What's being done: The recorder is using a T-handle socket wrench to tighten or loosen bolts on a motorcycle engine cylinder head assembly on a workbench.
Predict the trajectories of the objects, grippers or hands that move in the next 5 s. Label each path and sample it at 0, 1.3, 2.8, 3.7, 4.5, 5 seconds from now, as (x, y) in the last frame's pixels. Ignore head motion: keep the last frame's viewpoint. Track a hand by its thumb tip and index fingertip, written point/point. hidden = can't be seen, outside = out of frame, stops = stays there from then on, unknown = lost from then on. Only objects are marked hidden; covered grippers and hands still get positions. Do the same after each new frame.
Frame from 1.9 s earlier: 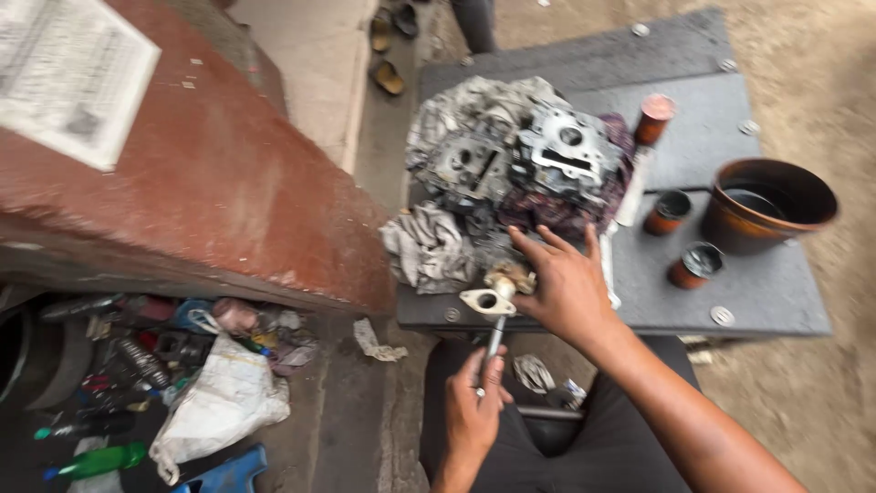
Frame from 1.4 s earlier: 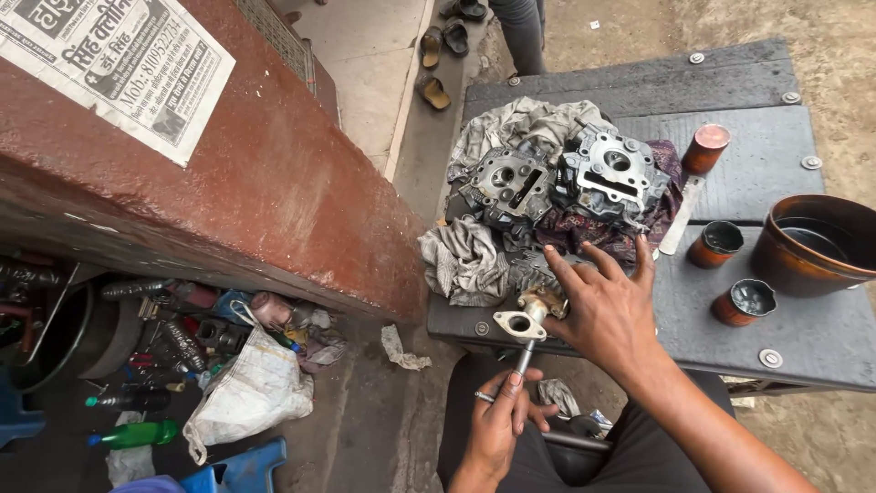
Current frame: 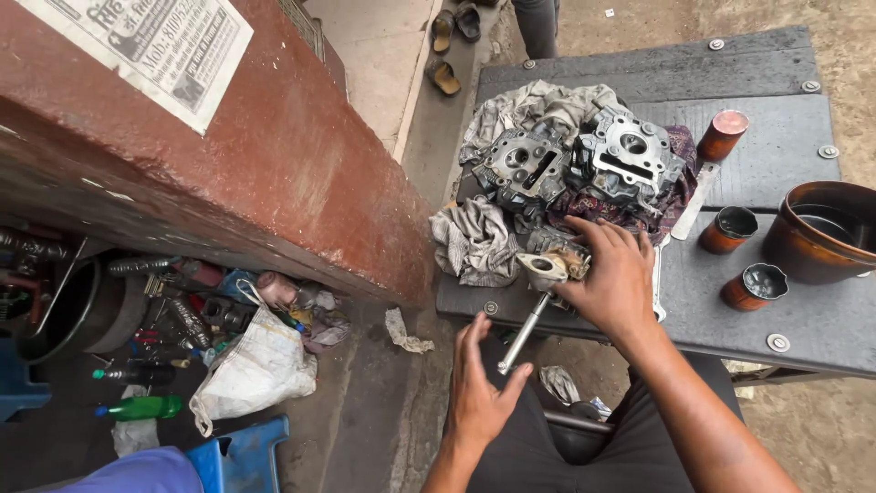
left hand: (527, 362)/(478, 314) (555, 452)/(578, 422) (577, 459)/(584, 401) (481, 365)/(466, 324) (514, 381)/(500, 333) (535, 411)/(531, 404)

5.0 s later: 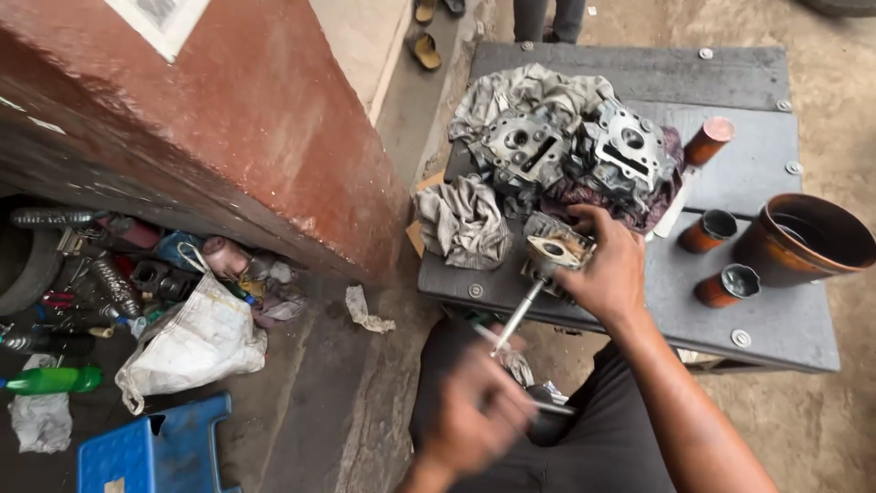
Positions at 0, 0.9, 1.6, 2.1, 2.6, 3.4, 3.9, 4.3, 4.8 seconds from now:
left hand: (523, 393)/(520, 386) (468, 338)/(472, 324) (497, 365)/(490, 327) (535, 407)/(534, 344) (473, 348)/(465, 305) (466, 338)/(453, 311) (536, 416)/(535, 374) (554, 448)/(566, 383) (484, 356)/(468, 310)

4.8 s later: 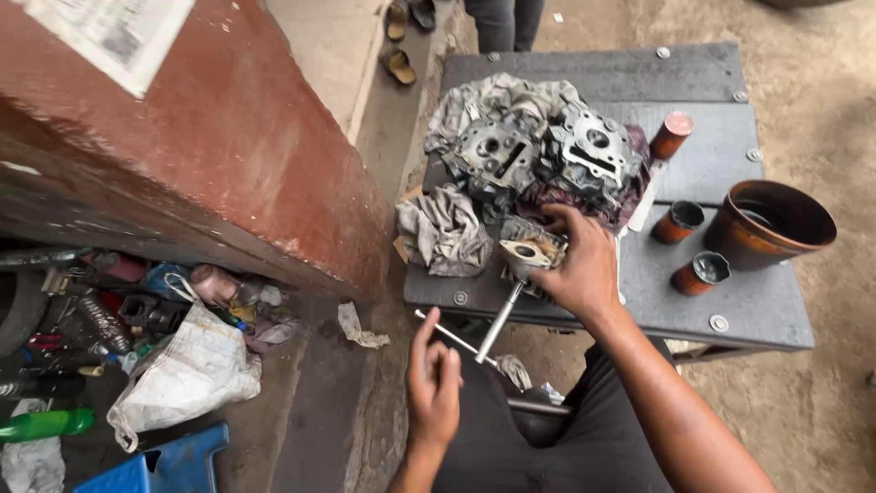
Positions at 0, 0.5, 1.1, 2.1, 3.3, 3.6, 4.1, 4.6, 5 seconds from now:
left hand: (473, 366)/(454, 321) (508, 410)/(506, 402) (492, 370)/(490, 345) (453, 349)/(436, 314) (503, 377)/(493, 322) (478, 362)/(472, 328) (523, 411)/(515, 405) (465, 352)/(469, 361) (445, 344)/(437, 310)

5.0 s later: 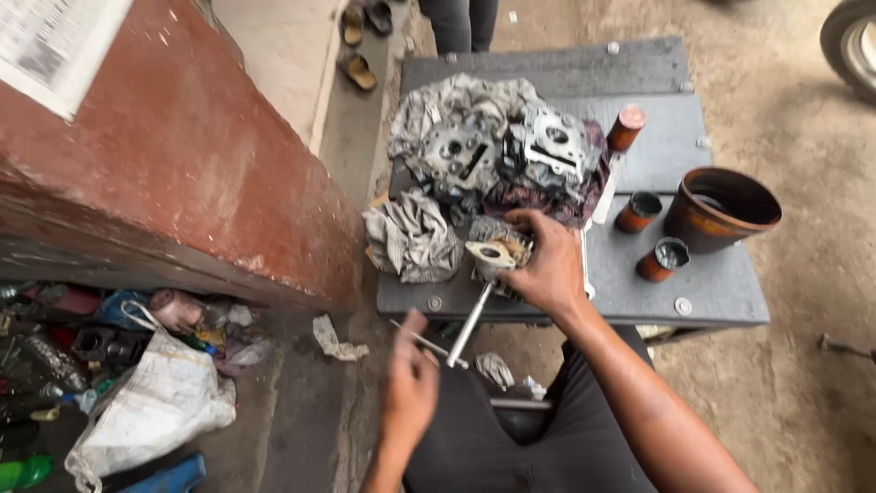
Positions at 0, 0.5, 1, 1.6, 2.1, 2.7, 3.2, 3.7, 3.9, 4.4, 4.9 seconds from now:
left hand: (422, 349)/(412, 315) (486, 404)/(493, 381) (451, 374)/(453, 367) (516, 406)/(512, 361) (443, 361)/(429, 317) (514, 421)/(514, 395) (436, 358)/(427, 326) (481, 404)/(487, 369) (434, 355)/(420, 315) (503, 415)/(508, 380) (469, 387)/(467, 352)

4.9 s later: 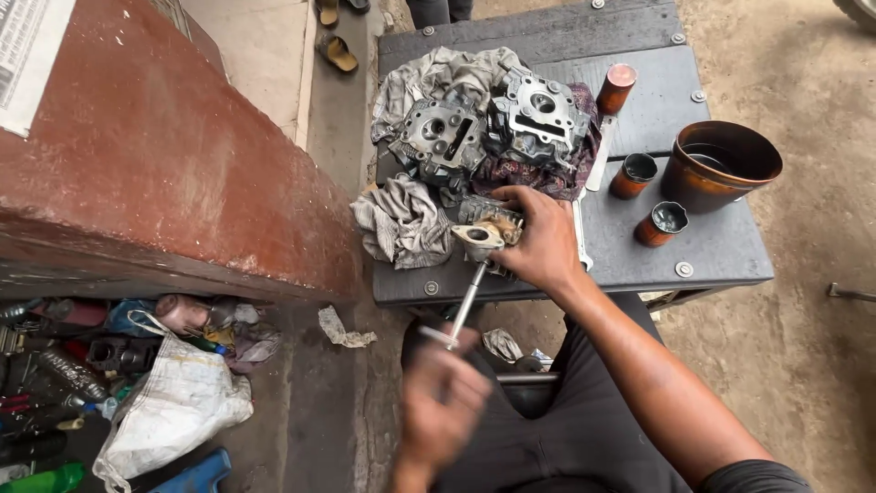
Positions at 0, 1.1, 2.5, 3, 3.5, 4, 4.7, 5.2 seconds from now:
left hand: (470, 372)/(466, 337) (441, 351)/(448, 348) (472, 379)/(466, 328) (434, 348)/(435, 326) (531, 417)/(528, 357) (445, 340)/(451, 340) (452, 355)/(455, 350) (451, 353)/(452, 321)

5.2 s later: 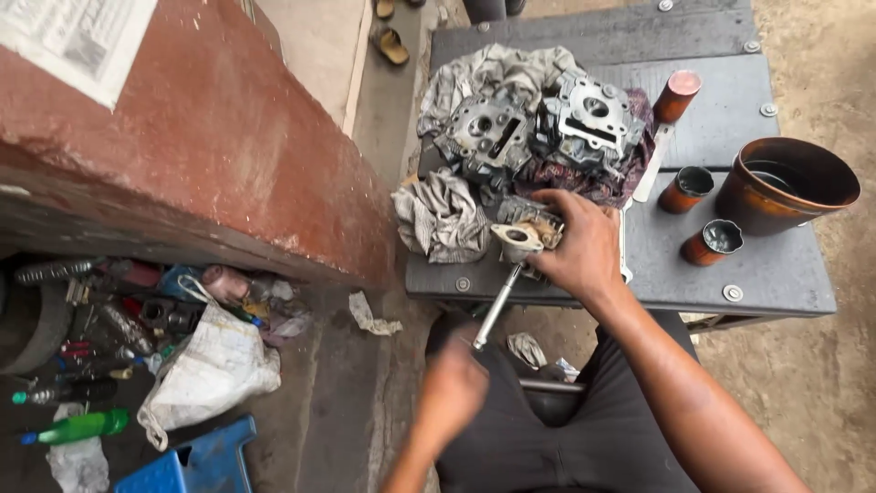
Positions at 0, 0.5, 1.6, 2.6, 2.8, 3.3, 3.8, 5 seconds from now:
left hand: (477, 361)/(481, 329) (546, 414)/(548, 366) (528, 409)/(535, 388) (509, 382)/(513, 345) (459, 346)/(462, 345) (494, 355)/(486, 318) (482, 359)/(479, 344) (489, 376)/(470, 344)
right hand: (524, 250)/(538, 197) (524, 254)/(536, 200) (524, 254)/(534, 201) (524, 250)/(536, 196) (525, 252)/(537, 201) (524, 242)/(539, 190) (517, 243)/(541, 209) (512, 239)/(534, 215)

